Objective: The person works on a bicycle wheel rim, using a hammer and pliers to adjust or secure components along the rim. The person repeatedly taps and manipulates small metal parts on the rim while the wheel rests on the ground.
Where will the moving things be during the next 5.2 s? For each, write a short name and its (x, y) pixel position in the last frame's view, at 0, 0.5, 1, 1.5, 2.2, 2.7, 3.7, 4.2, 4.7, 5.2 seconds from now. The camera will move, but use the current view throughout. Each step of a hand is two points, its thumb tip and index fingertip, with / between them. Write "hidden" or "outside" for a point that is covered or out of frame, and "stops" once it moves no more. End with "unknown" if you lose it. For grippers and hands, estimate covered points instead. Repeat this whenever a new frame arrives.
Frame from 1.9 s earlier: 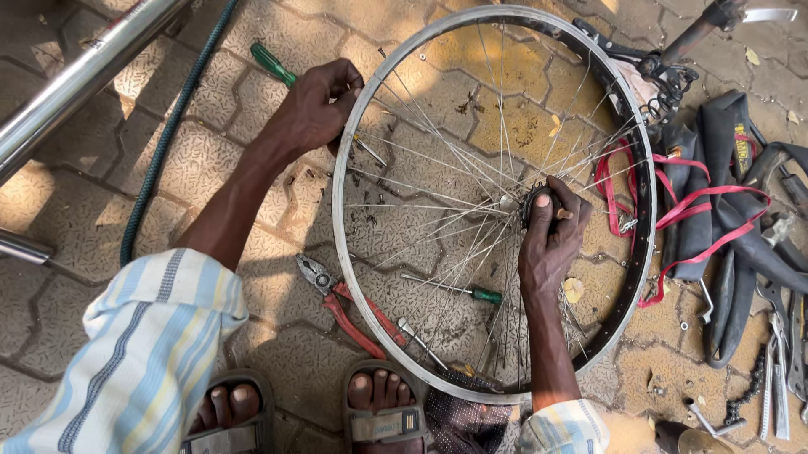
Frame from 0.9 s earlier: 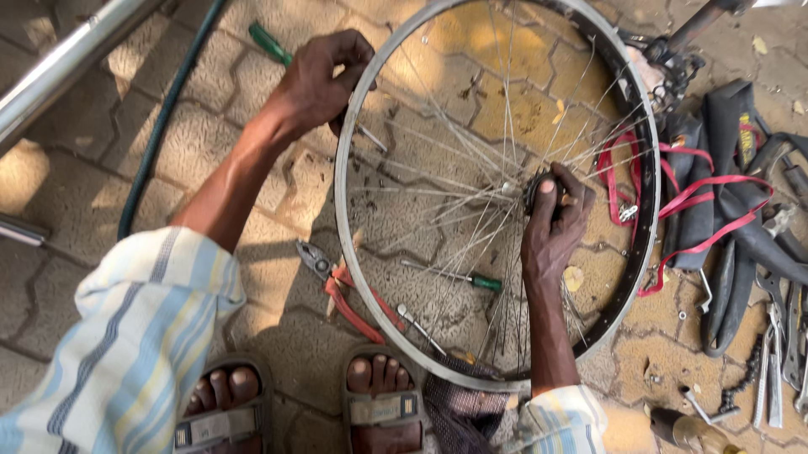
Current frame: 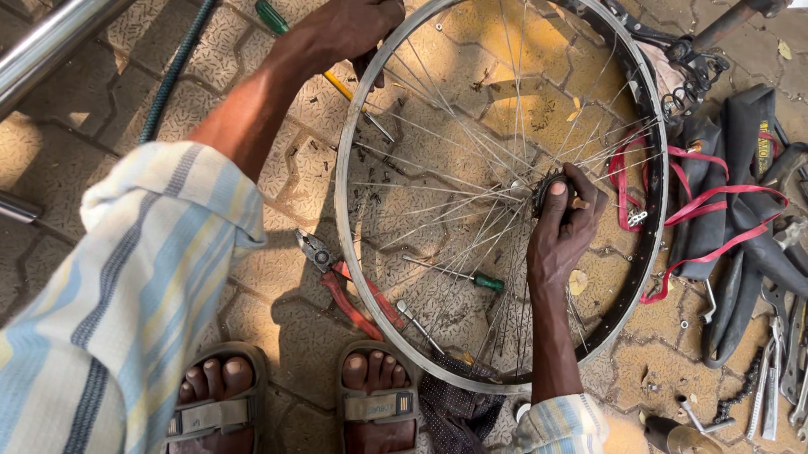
silver bicycle wheel rim: (501, 184) (502, 184) (498, 183) (500, 189) (501, 191) (492, 196) (484, 192) (513, 206) (520, 218) (510, 231)
wheel hub with sprocket and spokes: (535, 193) (534, 193) (532, 193) (534, 193) (533, 194) (528, 193) (538, 189) (560, 205) (597, 223) (557, 215)
left hand: outside/(402, 37) outside/(393, 35) outside/(377, 15) (362, 66)/(374, 60) (348, 90)/(356, 95) (326, 120)/(339, 115) (334, 140)/(330, 115) (361, 158)/(359, 142) (315, 104)/(341, 104) (372, 109)/(383, 101)
right hand: (561, 185)/(566, 170) (559, 186)/(566, 171) (557, 186)/(565, 171) (556, 186)/(565, 171) (553, 186)/(562, 170) (545, 186)/(555, 169) (545, 173)/(559, 175) (567, 192)/(579, 185) (620, 209)/(615, 193) (568, 189)/(562, 185)

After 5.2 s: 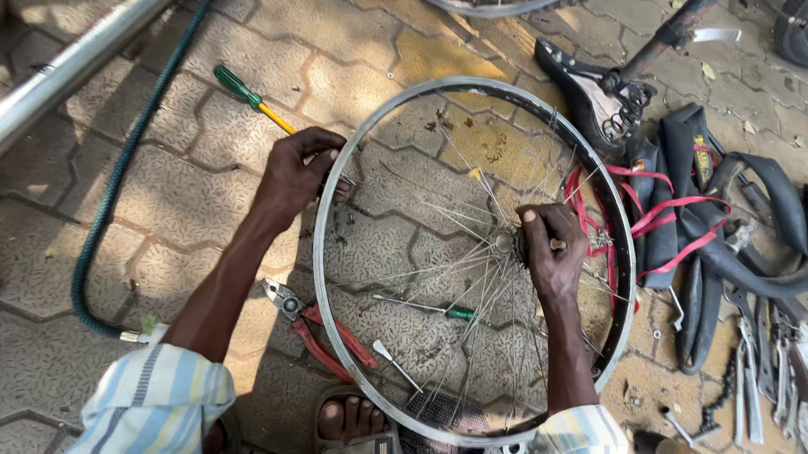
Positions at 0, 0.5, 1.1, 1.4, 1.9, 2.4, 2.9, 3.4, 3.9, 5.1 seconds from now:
silver bicycle wheel rim: (475, 261) (472, 257) (470, 255) (459, 246) (476, 243) (479, 258) stops
dark checkered rag: (444, 421) (444, 421) (444, 421) (444, 421) outside outside (501, 284) (472, 331) (553, 397) outside
left hand: (336, 154)/(345, 146) (345, 144)/(345, 146) (338, 138)/(342, 144) (340, 168)/(327, 151) (351, 151)/(334, 139) (343, 160)/(338, 142) (479, 325)/(513, 286) (415, 248)/(414, 249) (507, 353)/(537, 371) (331, 183)/(331, 211)
right hand: (528, 215)/(523, 210) (533, 215)/(527, 213) (527, 214)/(528, 203) (525, 278)/(574, 254) outside (583, 448)/(603, 428) (530, 261)/(538, 254) (396, 340)/(418, 285) (564, 351)/(549, 339) outside

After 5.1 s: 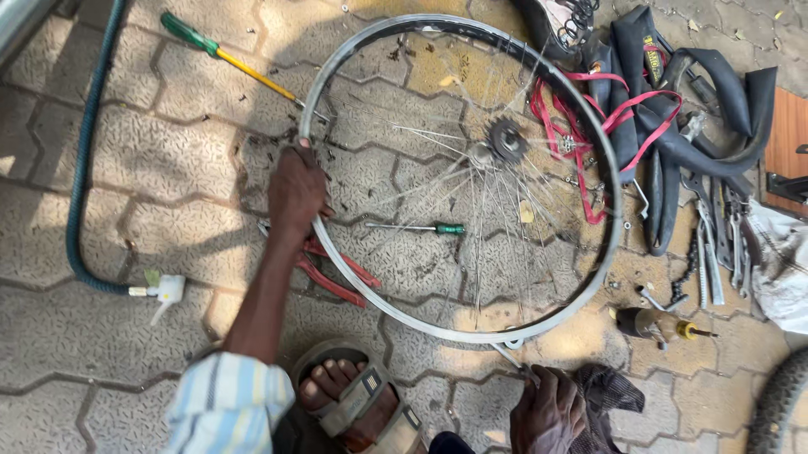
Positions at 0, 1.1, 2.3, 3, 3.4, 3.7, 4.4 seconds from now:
silver bicycle wheel rim: (461, 178) (524, 156) (552, 123) (533, 138) (496, 149) (464, 152) (450, 149)
red-handled pliers: (322, 262) (322, 262) (322, 262) (321, 269) (369, 282) (452, 294) (457, 308)
small green-handled screwdriver: (427, 228) (427, 228) (427, 228) (427, 228) (427, 228) (427, 228) (486, 270)
left hand: (306, 127)/(310, 158) (293, 79)/(315, 111) (309, 28)/(328, 38) (300, 53)/(322, 66) (279, 80)/(300, 108) (283, 118)/(311, 139) (319, 120)/(315, 94)
right hand: (520, 378)/(526, 368) (389, 275)/(381, 247) (377, 194)/(380, 178) (321, 242)/(340, 197) (388, 322)/(400, 282) (458, 313)/(474, 282) (492, 298)/(514, 279)

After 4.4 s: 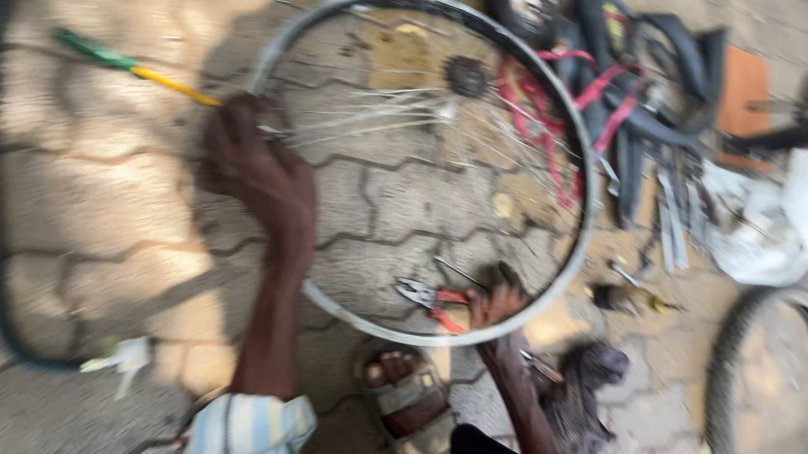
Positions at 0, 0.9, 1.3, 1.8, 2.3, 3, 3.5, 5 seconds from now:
silver bicycle wheel rim: (423, 166) (412, 147) stops
small green-handled screwdriver: (470, 277) (495, 292) stops
left hand: (273, 138)/(264, 111) (479, 229)/(421, 171) (456, 215)/(431, 163) (445, 203)/(415, 156) (458, 170)/(411, 107) (417, 182)/(424, 120) (499, 200)/(516, 164) (527, 263)/(523, 218)
right hand: (475, 289)/(494, 268) (736, 235)/(730, 222) (662, 239)/(673, 230) (650, 249)/(656, 260) (636, 240)/(652, 234) (637, 229)/(642, 243) (653, 220)/(652, 227) (625, 126)/(650, 93)

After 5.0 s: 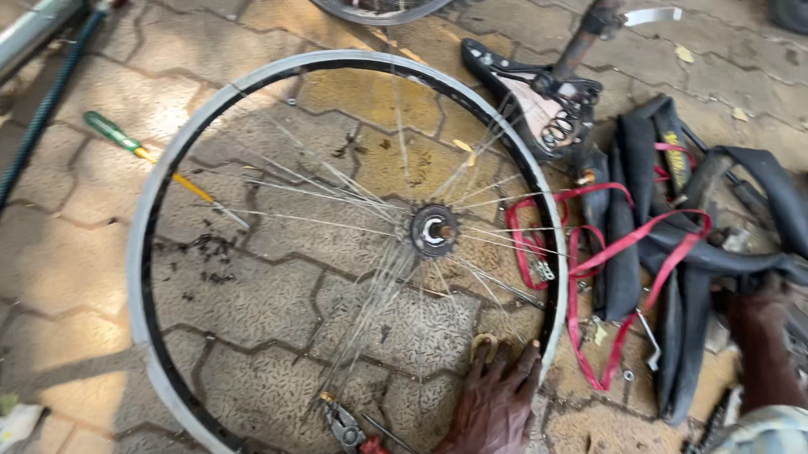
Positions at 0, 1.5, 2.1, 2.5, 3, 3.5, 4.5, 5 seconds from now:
silver bicycle wheel rim: (348, 267) (348, 267) (318, 240) (315, 233) (327, 224) (327, 224) (319, 229) (320, 208)
wheel hub with sprocket and spokes: (427, 233) (427, 233) (427, 233) (427, 233) (427, 233) (387, 233) (372, 226) (372, 226)
red-handled pliers: (353, 431) (353, 431) (353, 431) (353, 431) (353, 431) (353, 431) (425, 426) (338, 450)
dark metal chisel: hidden hidden outside (522, 362) (478, 370) hidden hidden (484, 443)
black rubber inner tube: (739, 252) (717, 355) (689, 375) stops
left hand: (529, 418)/(534, 359) (493, 416)/(498, 338) (419, 415)/(454, 372) (451, 413)/(469, 359) (438, 317)/(403, 280) (320, 269)/(318, 244) (399, 431)/(405, 387) (397, 396)/(386, 382)
right hand: (698, 273)/(737, 238) (594, 440)/(590, 432) outside (537, 374)/(545, 357) (526, 387)/(526, 374) outside/(417, 448) (413, 417)/(434, 402) (466, 425)/(472, 414)

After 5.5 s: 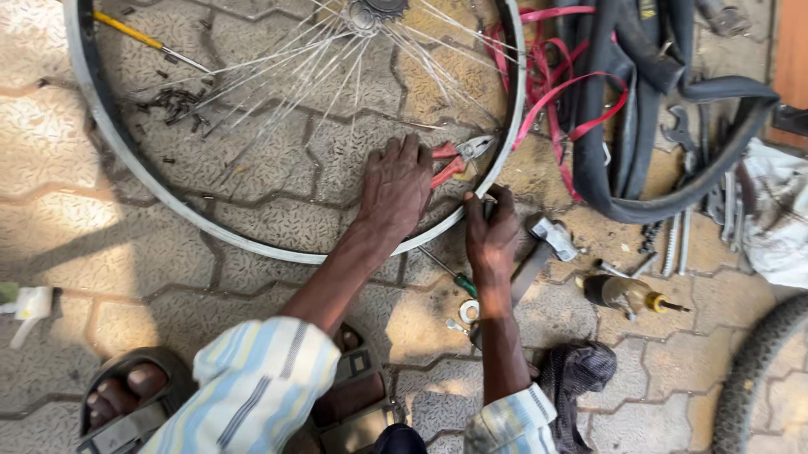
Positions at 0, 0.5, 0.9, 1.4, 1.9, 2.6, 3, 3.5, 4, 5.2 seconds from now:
hammer with dark handle: (530, 267) (530, 267) (525, 274) (519, 250) (477, 198) (463, 197) (472, 197) (467, 199) (468, 186) (471, 192)
dark metal chisel: (489, 206) (510, 211) hidden hidden hidden hidden hidden hidden hidden hidden
left hand: (419, 184)/(414, 150) (390, 213)/(375, 176) (387, 216)/(365, 179) (424, 245)/(424, 223) (435, 240)/(423, 227) (441, 237)/(430, 215) (448, 240)/(428, 221) (449, 238)/(428, 220) (437, 237)/(422, 217) (400, 181)/(399, 187)
right hand: (470, 194)/(483, 189) (493, 208)/(503, 197) (508, 277)/(552, 278) (497, 280)/(515, 266) (472, 253)/(501, 216) (462, 239)/(486, 212) (491, 237)/(469, 229) (460, 234)/(454, 225) (462, 232)/(481, 206) (537, 219)/(541, 204)

